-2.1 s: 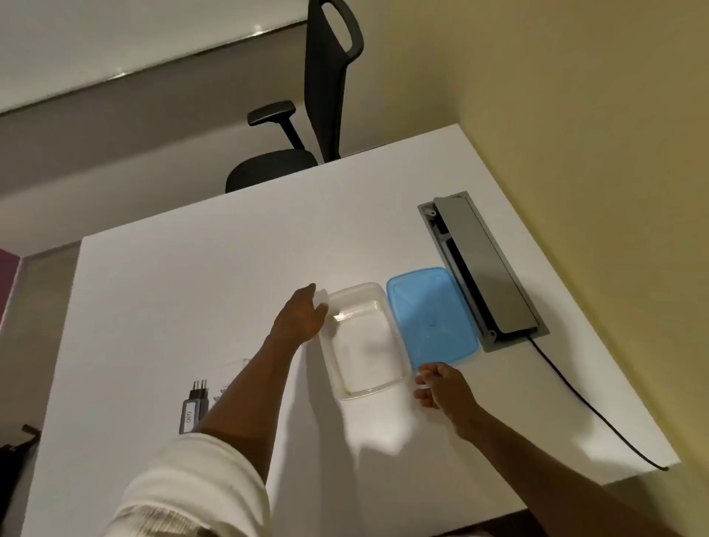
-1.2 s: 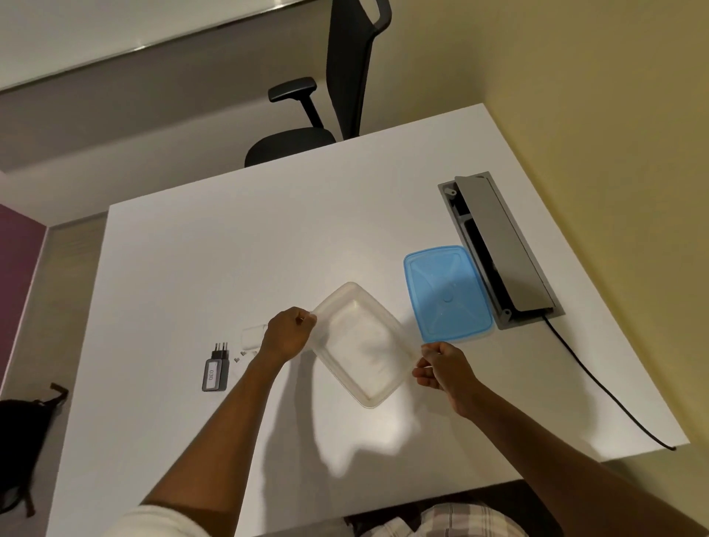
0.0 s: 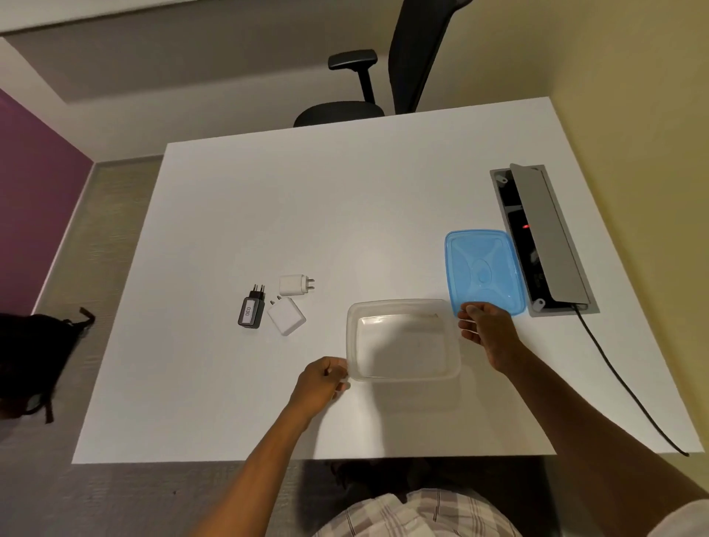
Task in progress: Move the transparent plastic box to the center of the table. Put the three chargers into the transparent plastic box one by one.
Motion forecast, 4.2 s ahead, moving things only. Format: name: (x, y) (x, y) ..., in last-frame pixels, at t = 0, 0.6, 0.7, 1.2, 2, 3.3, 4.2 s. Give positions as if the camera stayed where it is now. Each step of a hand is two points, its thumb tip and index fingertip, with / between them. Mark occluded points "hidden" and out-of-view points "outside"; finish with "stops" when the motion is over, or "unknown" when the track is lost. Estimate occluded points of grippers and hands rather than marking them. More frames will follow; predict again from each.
large white charger: (286, 316) (286, 316) (286, 316) (286, 316) (284, 343) (366, 341) hidden
left hand: (338, 369)/(348, 369) (277, 375)/(277, 367) (268, 377)/(264, 362) (269, 385)/(255, 363) stops
right hand: (470, 307)/(462, 309) (416, 288)/(407, 289) (382, 288)/(372, 289) (288, 338)/(294, 308) (284, 366)/(284, 325) (361, 367)/(367, 328) (295, 302)/(300, 276)

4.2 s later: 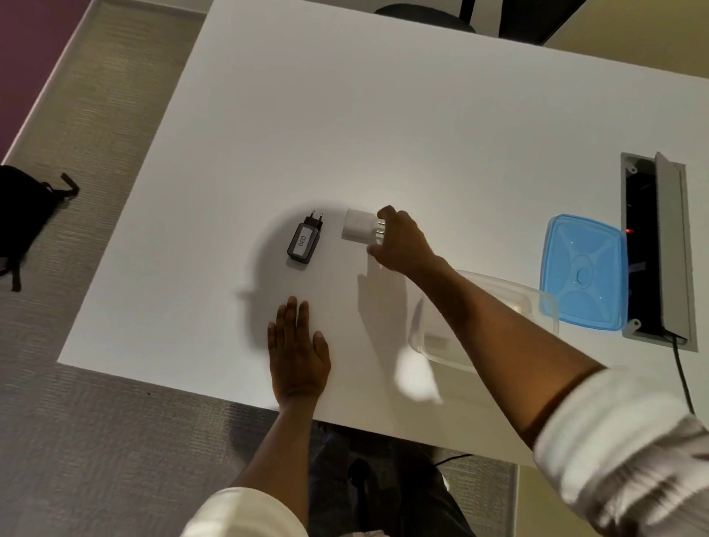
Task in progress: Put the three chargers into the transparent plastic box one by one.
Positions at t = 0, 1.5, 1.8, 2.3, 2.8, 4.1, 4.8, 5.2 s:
small white charger: (360, 226) (429, 269) (475, 318) (467, 322) stops
black charger: (305, 240) (305, 240) (305, 240) (305, 240) (305, 240) (302, 238) (352, 291) (449, 289)
left hand: (314, 333)/(299, 304) (312, 333)/(298, 305) (312, 333)/(299, 306) (314, 333)/(299, 304) (314, 333)/(298, 304) (291, 304)/(273, 274) (310, 305)/(290, 272) (380, 306)/(363, 271)
right hand: (370, 247)/(380, 217) (417, 297)/(432, 244) (465, 343)/(483, 300) (459, 345)/(474, 306) (458, 346)/(480, 301) (287, 254)/(316, 218) (345, 309)/(362, 266) (432, 305)/(470, 256)

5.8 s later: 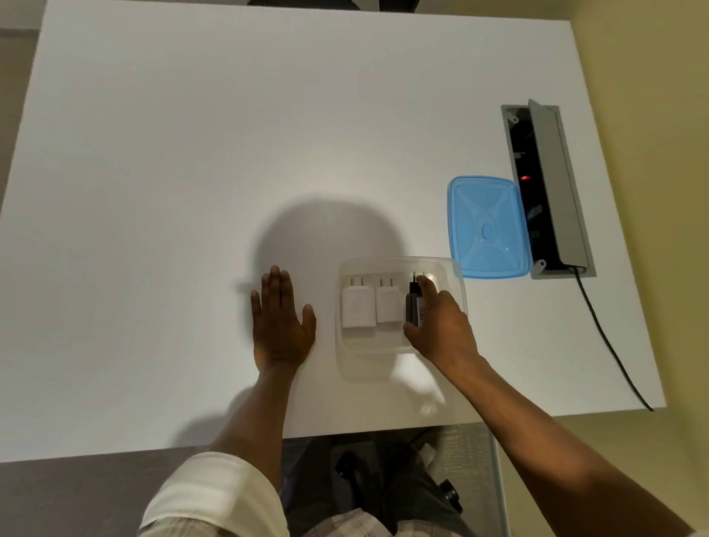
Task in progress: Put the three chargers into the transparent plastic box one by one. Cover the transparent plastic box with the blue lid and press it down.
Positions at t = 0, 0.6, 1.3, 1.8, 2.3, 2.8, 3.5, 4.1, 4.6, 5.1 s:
blue plastic lid: (489, 227) (489, 227) (489, 227) (489, 227) (489, 227) (489, 227) (491, 232) (484, 237) (492, 196) (452, 235)
left hand: (304, 308)/(280, 275) (304, 307)/(279, 274) (304, 308)/(280, 277) (301, 284)/(309, 284) (382, 240)/(389, 250) (440, 219)/(440, 228) (490, 171)/(458, 161) (493, 174)/(461, 178) (479, 128)/(457, 147) (428, 202)/(428, 183)
right hand: (407, 324)/(420, 276) (401, 325)/(415, 277) (414, 318)/(425, 278) (456, 312)/(472, 281) (532, 305)/(531, 296) (544, 302)/(541, 298) (534, 280)/(530, 281) (529, 273)/(527, 274) (556, 232)/(538, 246) (504, 281)/(517, 261)

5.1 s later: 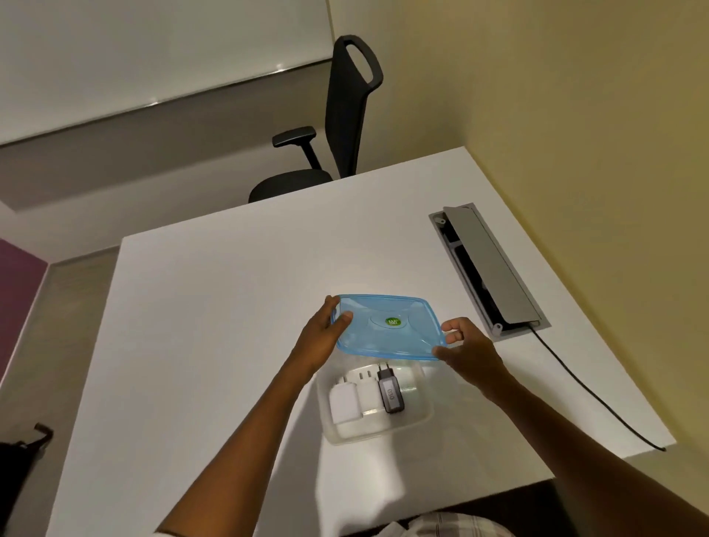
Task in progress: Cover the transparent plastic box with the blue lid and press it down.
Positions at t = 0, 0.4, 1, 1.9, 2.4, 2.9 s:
blue plastic lid: (390, 327) (373, 377) (372, 392) stops
left hand: (349, 312)/(351, 298) (341, 389)/(311, 352) (341, 407)/(312, 375) (361, 392)/(334, 360) (366, 389)/(338, 360) (370, 390)/(339, 358)
right hand: (434, 353)/(443, 335) (421, 404)/(422, 367) (416, 419)/(415, 383) (405, 396)/(413, 370) (385, 384)/(388, 351) (380, 385)/(387, 350)

